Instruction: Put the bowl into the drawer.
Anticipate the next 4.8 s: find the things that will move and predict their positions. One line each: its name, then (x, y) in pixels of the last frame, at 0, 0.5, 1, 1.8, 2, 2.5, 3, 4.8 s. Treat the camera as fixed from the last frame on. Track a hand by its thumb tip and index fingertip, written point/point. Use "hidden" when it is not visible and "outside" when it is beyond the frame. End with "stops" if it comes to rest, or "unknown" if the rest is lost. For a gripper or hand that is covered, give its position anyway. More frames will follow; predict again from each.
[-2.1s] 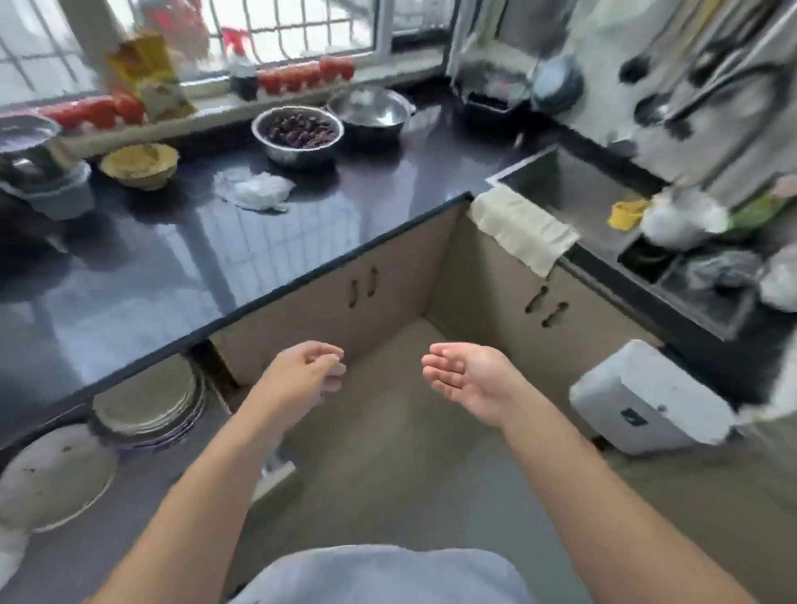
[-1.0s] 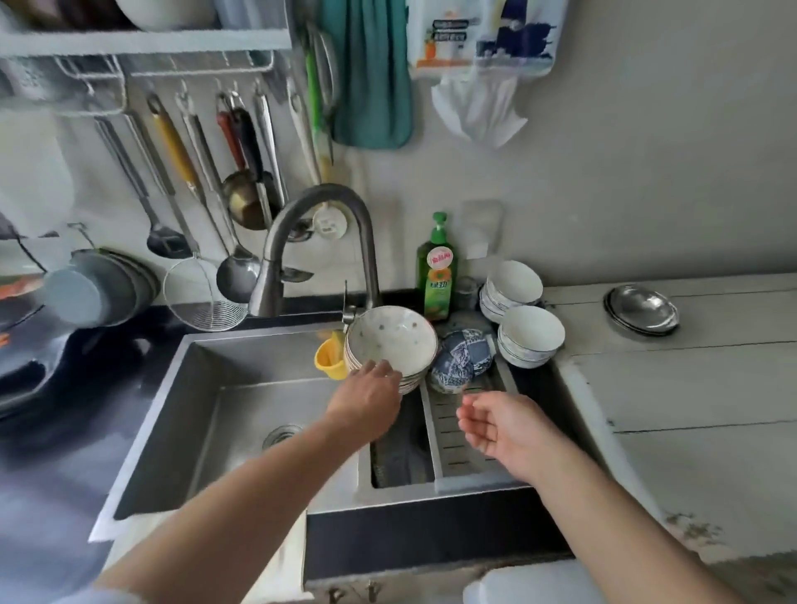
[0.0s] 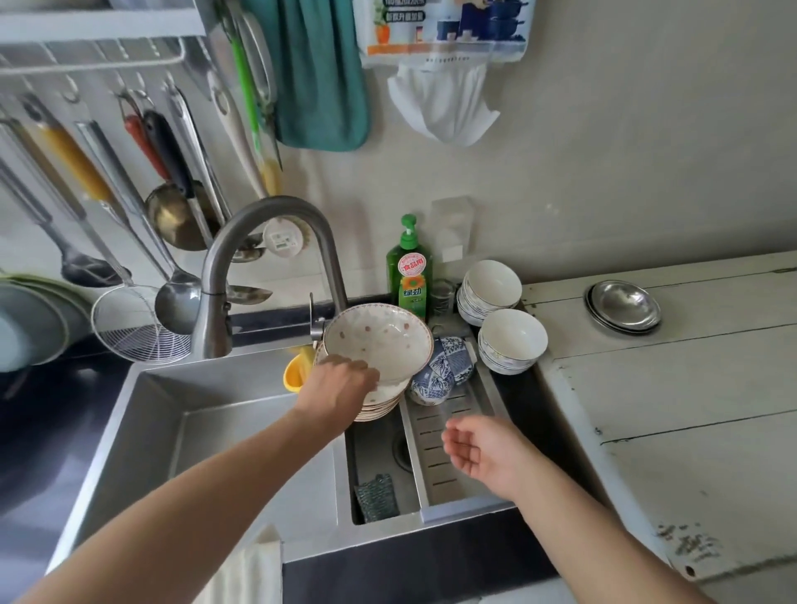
white bowl with orange dots: (377, 347) (388, 526) (257, 540) (202, 560) (203, 557) outside hidden hidden
white bowl with colored dots: hidden (355, 370) (355, 370) (362, 370) (376, 343) (461, 546) outside hidden
left hand: (362, 387)/(364, 387) (317, 583)/(338, 557) (210, 569)/(230, 543) (158, 582)/(187, 554) (157, 581)/(184, 552) outside unknown
right hand: (453, 427)/(444, 428) (425, 538)/(422, 538) (364, 422)/(372, 451) (406, 381)/(401, 387) (414, 363)/(412, 362) (504, 560)/(478, 523) outside unknown

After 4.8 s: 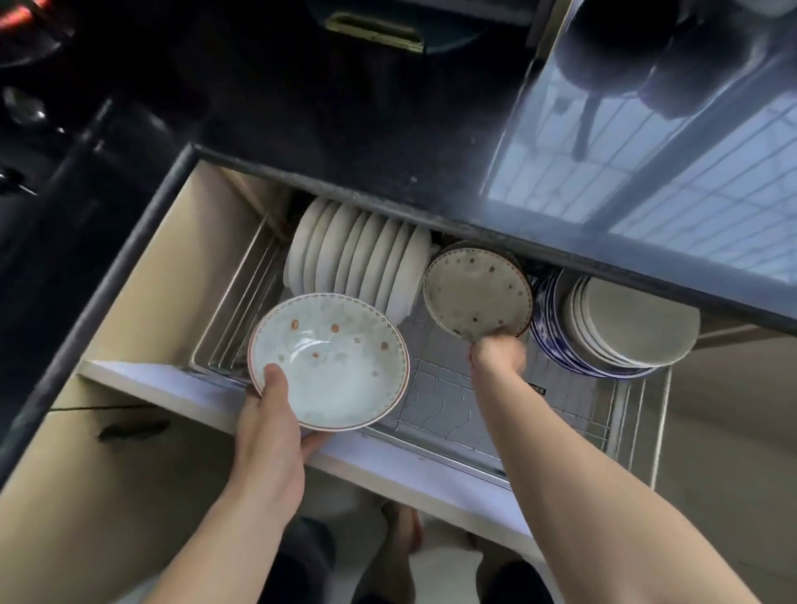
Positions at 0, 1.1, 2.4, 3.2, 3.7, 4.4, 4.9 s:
white bowl with orange dots: (329, 361) (421, 386) (482, 288) (451, 270) stops
left hand: (274, 362)/(281, 355) (369, 365)/(384, 367) (343, 372)/(363, 371) outside unknown
right hand: (484, 339)/(482, 336) (491, 385)/(471, 414) (487, 334)/(477, 338) outside unknown

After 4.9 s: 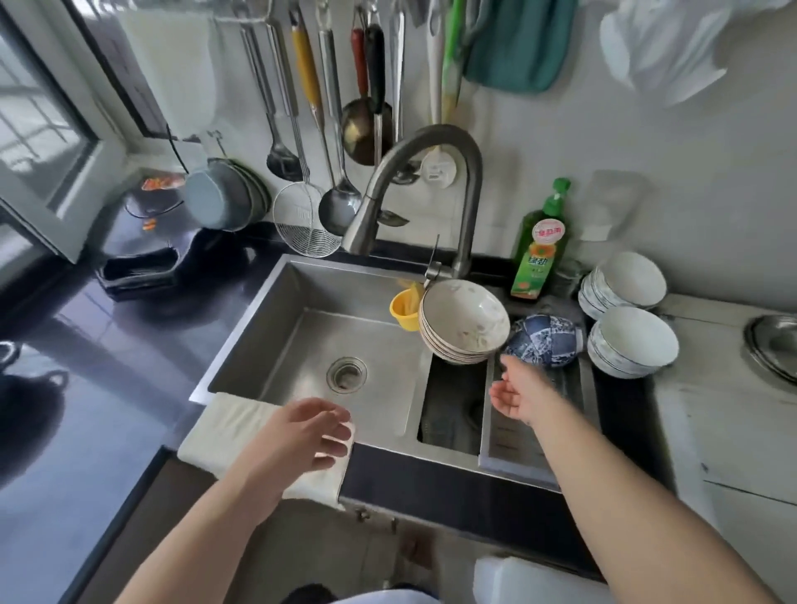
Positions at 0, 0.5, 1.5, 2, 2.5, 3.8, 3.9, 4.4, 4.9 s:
white bowl with orange leaf pattern: (464, 316) (466, 315) (354, 380) (336, 399) (343, 396) outside outside hidden hidden
white bowl with orange leaf pattern: hidden hidden (463, 307) (462, 316) (465, 311) (207, 562) outside hidden hidden
left hand: (337, 415)/(348, 424) (342, 390)/(351, 396) (327, 405)/(330, 383) (311, 418)/(309, 394) (320, 413)/(316, 390) outside outside unknown
right hand: (498, 359)/(498, 375) (489, 341)/(486, 352) (449, 340)/(441, 381) (479, 350)/(476, 358) (489, 342)/(487, 347) (283, 566)/(262, 535) outside outside unknown

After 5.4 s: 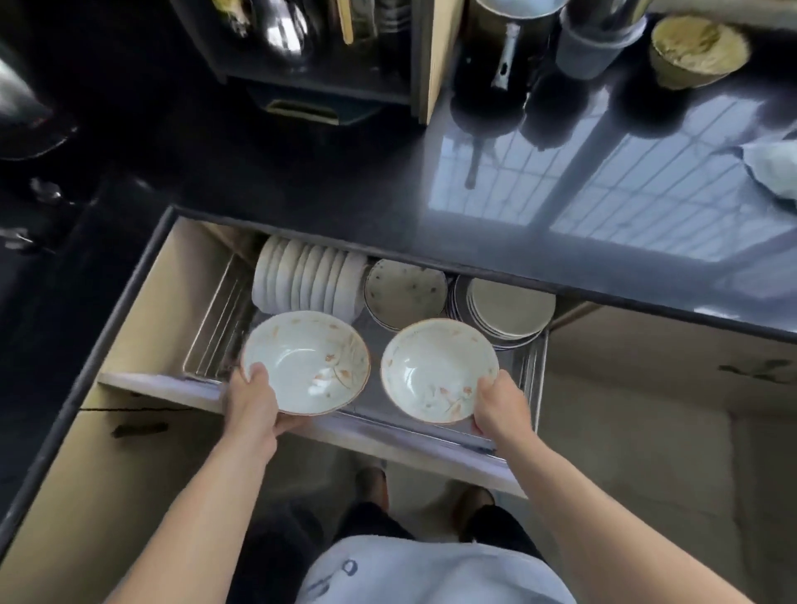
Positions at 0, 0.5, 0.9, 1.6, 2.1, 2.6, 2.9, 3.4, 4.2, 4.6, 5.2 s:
white bowl with orange leaf pattern: (305, 362) (386, 307) (396, 294) (399, 291) (400, 276) hidden hidden hidden hidden hidden hidden
white bowl with orange leaf pattern: (440, 370) (475, 393) (461, 393) (466, 395) (406, 332) (411, 293) (406, 294) (395, 283) stops
left hand: (258, 367)/(253, 359) (347, 297)/(353, 319) (360, 299)/(369, 312) (375, 294)/(374, 320) (279, 376)/(271, 389) (262, 399)/(274, 400) (264, 397)/(270, 404) (496, 381)/(496, 388) outside outside outside
right hand: (488, 378)/(481, 389) (522, 420)/(510, 426) (505, 420)/(493, 424) (506, 427)/(495, 429) (433, 355)/(431, 366) (408, 332)/(414, 330) (407, 326)/(405, 333) (623, 446)/(619, 461) unknown

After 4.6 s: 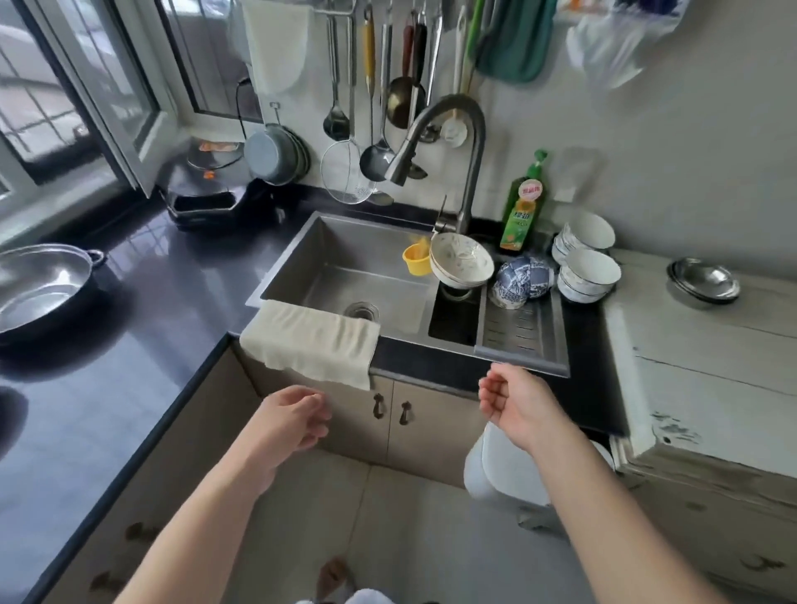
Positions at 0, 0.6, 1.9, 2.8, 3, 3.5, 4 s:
white bowl with orange leaf pattern: (462, 258) (462, 258) (471, 242) (436, 256) (369, 277) (171, 508) outside
white bowl with orange leaf pattern: hidden (451, 278) (451, 278) (340, 283) (276, 335) outside hidden
left hand: (319, 396)/(330, 402) (382, 278)/(389, 282) (442, 265)/(445, 263) (331, 303)/(327, 304) (279, 363)/(269, 367) outside unknown
right hand: (489, 368)/(488, 374) (474, 275)/(468, 292) (490, 262)/(484, 268) (456, 276)/(455, 273) (396, 293)/(393, 292) (230, 503)/(215, 493) outside

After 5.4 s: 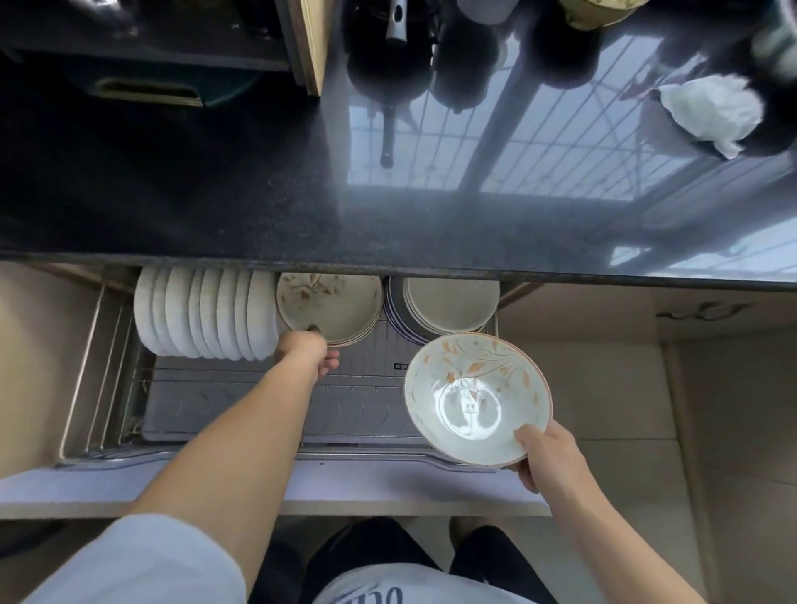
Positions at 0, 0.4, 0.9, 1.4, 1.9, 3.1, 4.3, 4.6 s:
white bowl with orange leaf pattern: (478, 399) (417, 395) (320, 301) (322, 300) (320, 314) hidden hidden hidden
left hand: (310, 332)/(318, 344) (294, 372)/(293, 395) (207, 449)/(208, 461) (206, 448)/(207, 463) (286, 432)/(292, 448) outside outside outside
right hand: (525, 438)/(510, 417) (469, 425)/(454, 417) (363, 321)/(356, 328) (358, 329)/(356, 326) (426, 379)/(427, 389) outside outside outside

